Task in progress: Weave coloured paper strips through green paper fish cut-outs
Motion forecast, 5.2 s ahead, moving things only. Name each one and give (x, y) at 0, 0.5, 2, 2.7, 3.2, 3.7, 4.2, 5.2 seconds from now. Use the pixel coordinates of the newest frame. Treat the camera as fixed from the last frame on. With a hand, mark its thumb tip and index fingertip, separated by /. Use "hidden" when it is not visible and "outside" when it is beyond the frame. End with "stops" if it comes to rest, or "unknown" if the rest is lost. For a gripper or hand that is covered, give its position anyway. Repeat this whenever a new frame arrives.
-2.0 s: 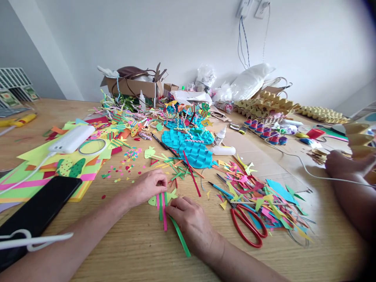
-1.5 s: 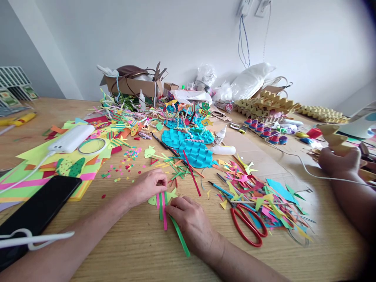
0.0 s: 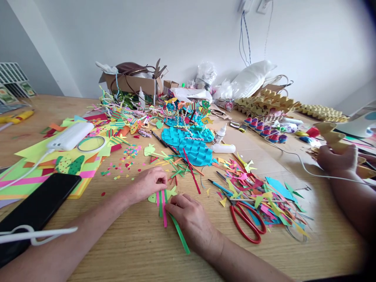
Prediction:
long green paper strip: (177, 226) (171, 232) stops
left hand: (165, 184)/(164, 188) (164, 182)/(165, 187) (162, 220)/(171, 214) (162, 225)/(169, 216) (161, 225)/(169, 218) (158, 223)/(170, 219) (161, 225)/(170, 220) (153, 227)/(172, 222)
right hand: (171, 214)/(167, 214) (173, 215)/(166, 216) (172, 197)/(164, 200) (172, 187)/(166, 189) (168, 190)/(164, 191) (171, 197)/(165, 198) (168, 189)/(165, 190) (179, 184)/(174, 186)

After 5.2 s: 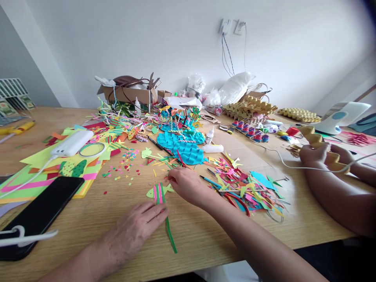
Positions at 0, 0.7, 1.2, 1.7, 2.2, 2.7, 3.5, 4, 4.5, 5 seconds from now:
left hand: (152, 217)/(169, 212) (155, 203)/(159, 205) (154, 207)/(156, 214) (147, 199)/(147, 203) (131, 199)/(130, 205) (139, 197)/(130, 204) (144, 194)/(147, 184) (145, 206)/(158, 206) (162, 211)/(162, 213) (163, 208)/(162, 213)
right hand: (174, 180)/(170, 182) (179, 204)/(178, 209) (183, 208)/(185, 215) (182, 217)/(183, 224) (183, 214)/(182, 223) (186, 210)/(184, 218) (181, 196)/(174, 196) (173, 209)/(174, 213) (179, 207)/(179, 210) (180, 204)/(179, 210)

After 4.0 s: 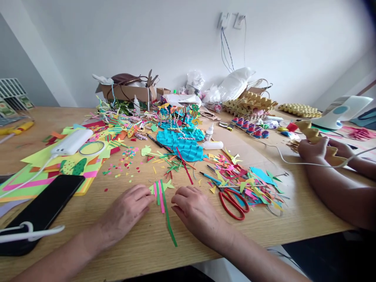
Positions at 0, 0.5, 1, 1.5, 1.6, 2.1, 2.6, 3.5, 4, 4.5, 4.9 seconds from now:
pink paper strip: (162, 197) (162, 197) (162, 197) (162, 187) (162, 188) (162, 195) stops
left hand: (145, 202)/(159, 202) (162, 207)/(163, 209) (164, 204)/(163, 209) (161, 199)/(161, 206) (160, 198)/(160, 205) (154, 191)/(161, 194) (153, 195)/(160, 193) (156, 198)/(164, 194) stops
right hand: (173, 205)/(174, 209) (179, 202)/(179, 206) (180, 200)/(179, 205) (168, 205)/(164, 202) (166, 205)/(164, 203) (166, 198)/(164, 201) (170, 197)/(168, 200) (171, 196)/(169, 200) (171, 196)/(169, 200) (178, 189)/(176, 193) (165, 201)/(165, 202)

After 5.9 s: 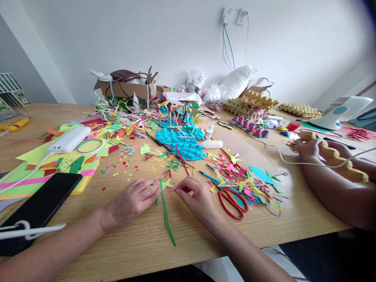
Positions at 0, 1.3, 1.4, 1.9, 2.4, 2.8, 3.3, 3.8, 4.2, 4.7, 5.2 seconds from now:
pink paper strip: (175, 189) (172, 190) (174, 189) (167, 194) (168, 186) (165, 185) stops
left hand: (153, 197)/(162, 194) (167, 188)/(164, 195) (165, 184)/(160, 192) (170, 184)/(163, 195) (171, 178)/(164, 183) (166, 179)/(164, 181) (164, 179)/(162, 182) stops
right hand: (178, 189)/(178, 195) (178, 189)/(181, 196) (180, 189)/(180, 195) (173, 200)/(172, 206) (173, 189)/(174, 194) (169, 191)/(171, 196) (168, 191)/(168, 196) (168, 196)/(168, 197) stops

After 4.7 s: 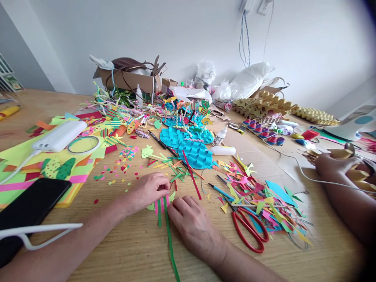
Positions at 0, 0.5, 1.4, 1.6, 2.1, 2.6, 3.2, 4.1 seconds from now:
left hand: (167, 190)/(166, 195) (166, 191)/(165, 195) (165, 190)/(166, 195) (166, 190)/(166, 194) (166, 186)/(169, 191) (161, 208)/(170, 210) (163, 215)/(171, 210) (162, 214)/(171, 211)
right hand: (172, 214)/(171, 215) (172, 215)/(171, 216) (171, 215)/(170, 216) (171, 215)/(170, 216) (178, 215)/(173, 219) (191, 197)/(181, 200) (177, 201)/(168, 204) (173, 193)/(167, 195)

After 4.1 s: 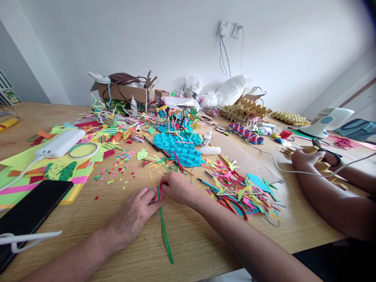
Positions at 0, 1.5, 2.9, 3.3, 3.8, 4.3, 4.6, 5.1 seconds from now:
long green paper strip: (163, 226) (163, 226) (163, 224) (162, 218) (169, 212) (171, 207) (171, 207) (184, 199)
left hand: (156, 205)/(164, 203) (157, 207)/(165, 205) (148, 190)/(155, 189) (144, 195)/(161, 197) (149, 200)/(162, 201) (151, 203)/(162, 202) stops
right hand: (166, 187)/(161, 190) (164, 192)/(161, 195) (166, 243)/(167, 243) (171, 227)/(167, 230) (175, 213)/(171, 217) (177, 207)/(174, 212) (175, 207)/(172, 212) (188, 200)/(186, 206)

